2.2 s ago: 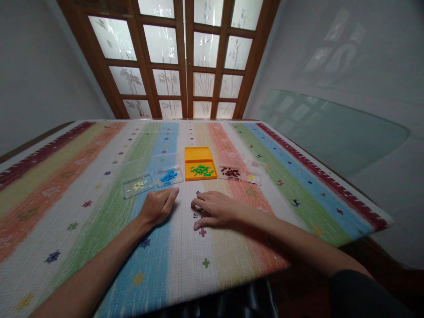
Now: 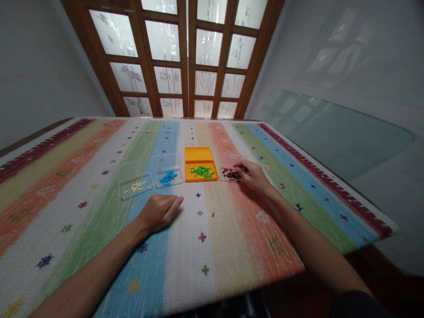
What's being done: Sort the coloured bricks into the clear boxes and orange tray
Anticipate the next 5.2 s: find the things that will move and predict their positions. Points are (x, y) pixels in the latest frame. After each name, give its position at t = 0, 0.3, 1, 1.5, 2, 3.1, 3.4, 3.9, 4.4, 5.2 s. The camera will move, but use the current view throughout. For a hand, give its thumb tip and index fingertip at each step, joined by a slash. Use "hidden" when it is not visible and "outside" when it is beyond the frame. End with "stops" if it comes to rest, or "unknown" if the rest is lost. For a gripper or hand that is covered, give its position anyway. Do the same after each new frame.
clear box of cream bricks: (135, 185) (135, 185) (135, 185) (135, 185) (135, 185) (135, 185) (135, 185) (119, 171) (190, 198) (210, 210)
single small brown brick: (213, 215) (213, 215) (213, 213) (219, 190) (238, 171) hidden hidden hidden hidden hidden
left hand: (181, 200)/(173, 214) (181, 201)/(174, 214) (182, 200)/(174, 213) (182, 201)/(174, 213) (181, 201)/(173, 214) (168, 193)/(167, 170) (138, 193)/(120, 152) (125, 179)/(101, 154) (185, 207)/(177, 178) (200, 214)/(195, 203)
right hand: (236, 169)/(234, 171) (238, 170)/(233, 170) (215, 212)/(211, 213) (221, 192)/(221, 195) (238, 171)/(235, 173) (219, 202)/(213, 206) (218, 202)/(213, 206) (217, 201)/(211, 203) (209, 220)/(219, 173) (210, 224)/(206, 204)

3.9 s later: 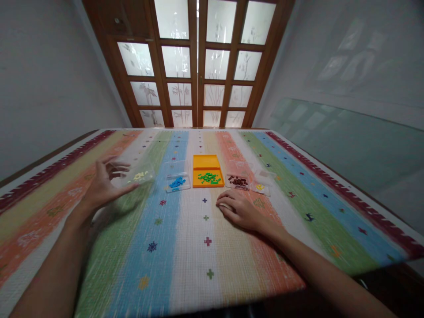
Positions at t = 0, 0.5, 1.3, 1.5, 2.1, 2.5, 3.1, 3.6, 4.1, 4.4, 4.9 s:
clear box of cream bricks: (137, 175) (196, 200) (213, 212) (214, 211) (214, 212) (209, 211) (212, 220) stops
clear box of blue bricks: (177, 182) (177, 182) (177, 182) (177, 182) (177, 182) (177, 182) (177, 182) (178, 183) (194, 186) (215, 205) (216, 205)
left hand: (140, 183)/(122, 160) (192, 210)/(185, 183) (206, 217)/(201, 206) (206, 217)/(202, 206) (206, 216)/(204, 209) (204, 220)/(204, 205) (177, 193)/(163, 165) (176, 191)/(165, 166) (187, 196)/(175, 175) (204, 215)/(199, 196) (205, 212)/(203, 203)
right hand: (223, 207)/(217, 208) (214, 224)/(224, 179) (215, 227)/(211, 207) (215, 228)/(210, 207) (216, 228)/(211, 208) (217, 223)/(212, 200) (217, 231)/(209, 204) (217, 226)/(210, 201) (220, 219)/(222, 181) (219, 225)/(220, 186) (221, 221)/(215, 202)

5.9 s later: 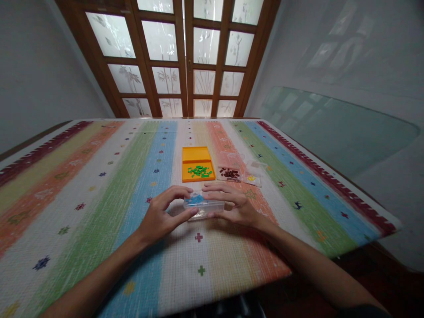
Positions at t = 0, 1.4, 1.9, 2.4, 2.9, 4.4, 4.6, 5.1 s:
clear box of blue bricks: (203, 203) (202, 213) stops
clear box of brown bricks: (229, 173) (229, 169) (203, 196) (197, 202) (199, 205) (198, 202) stops
left hand: (195, 210)/(191, 201) (192, 210)/(188, 184) (197, 214)/(176, 169) (194, 221)/(182, 179) (194, 218)/(187, 191) (194, 217)/(189, 194) (196, 217)/(191, 188) (195, 218)/(194, 186)
right hand: (211, 219)/(203, 199) (238, 154)/(237, 156) (212, 166)/(211, 166) (211, 187)/(205, 173) (207, 222)/(206, 192) (211, 215)/(205, 200) (214, 213)/(206, 194) (215, 211)/(204, 194)

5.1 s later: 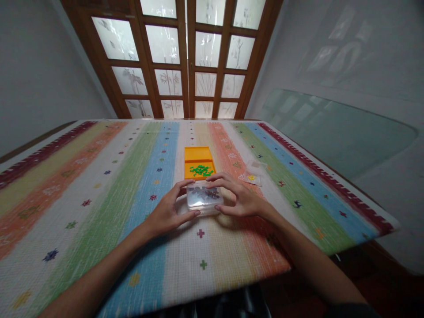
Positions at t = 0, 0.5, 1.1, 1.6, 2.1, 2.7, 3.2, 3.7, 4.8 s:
small clear box of yellow bricks: (252, 178) (252, 178) (253, 178) (241, 175) (209, 192) (202, 191) (202, 192) (202, 187) (203, 193)
left hand: (198, 214)/(196, 183) (196, 214)/(196, 185) (195, 213)/(196, 184) (194, 203)/(187, 173) (202, 209)/(193, 174) (191, 198)/(190, 182) (190, 198)/(190, 187) (192, 197)/(190, 184) (196, 202)/(194, 184)
right hand: (217, 208)/(206, 190) (216, 210)/(205, 190) (261, 171)/(262, 167) (245, 164)/(249, 165) (219, 176)/(218, 178) (210, 200)/(210, 181) (210, 200)/(209, 188) (216, 195)/(211, 182) (218, 200)/(209, 183)

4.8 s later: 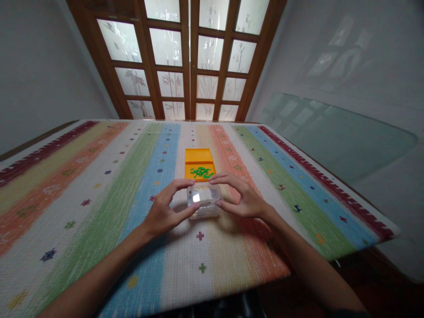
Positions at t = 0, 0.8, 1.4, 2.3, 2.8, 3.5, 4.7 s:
orange lidded tray of green bricks: (201, 171) (201, 171) (199, 156) (196, 158) (195, 160) (194, 156) (189, 157)
left hand: (197, 204)/(195, 186) (187, 185)/(181, 163) (191, 172)/(180, 147) (183, 180)/(168, 150) (182, 180)/(170, 152) (181, 176)/(163, 149) (176, 164)/(171, 154)
right hand: (218, 202)/(210, 185) (217, 164)/(214, 169) (210, 148)/(208, 153) (209, 135)/(194, 145) (214, 137)/(202, 142) (212, 144)/(207, 138) (196, 158)/(203, 150)

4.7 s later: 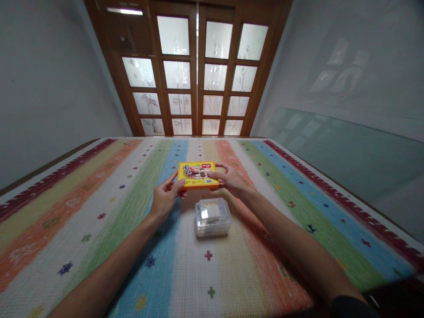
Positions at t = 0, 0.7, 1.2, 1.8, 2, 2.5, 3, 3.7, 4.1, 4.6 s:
clear box of cream bricks: (212, 232) (212, 232) (212, 232) (214, 231) (214, 230) (213, 196) (206, 194) (204, 195) hidden hidden
clear box of blue bricks: (213, 227) (213, 227) (213, 227) (214, 226) (214, 225) (214, 190) (206, 189) (204, 190) hidden hidden
clear box of brown bricks: (213, 218) (213, 218) (213, 218) (214, 217) (214, 216) (214, 182) (206, 182) (204, 183) hidden hidden
small clear box of yellow bricks: (213, 211) (213, 211) (213, 211) (214, 211) (214, 211) (216, 175) (206, 175) (204, 176) hidden hidden
orange lidded tray of green bricks: (199, 175) (203, 189) (202, 194) (202, 194) (202, 194) (202, 194) (202, 194) (202, 194) hidden hidden
left hand: (186, 180)/(181, 170) (196, 201)/(192, 193) (197, 205)/(190, 195) (196, 206)/(191, 196) (196, 205)/(191, 195) (196, 206)/(192, 197) (196, 206)/(192, 196) (192, 202)/(186, 197) (186, 198)/(186, 199) (186, 197)/(186, 199)
right hand: (205, 174)/(211, 166) (212, 189)/(212, 189) (230, 203)/(221, 185) (220, 240)/(218, 190) (219, 240)/(219, 190) (215, 203)/(219, 165) (211, 200)/(209, 168) (211, 209)/(214, 168) unknown

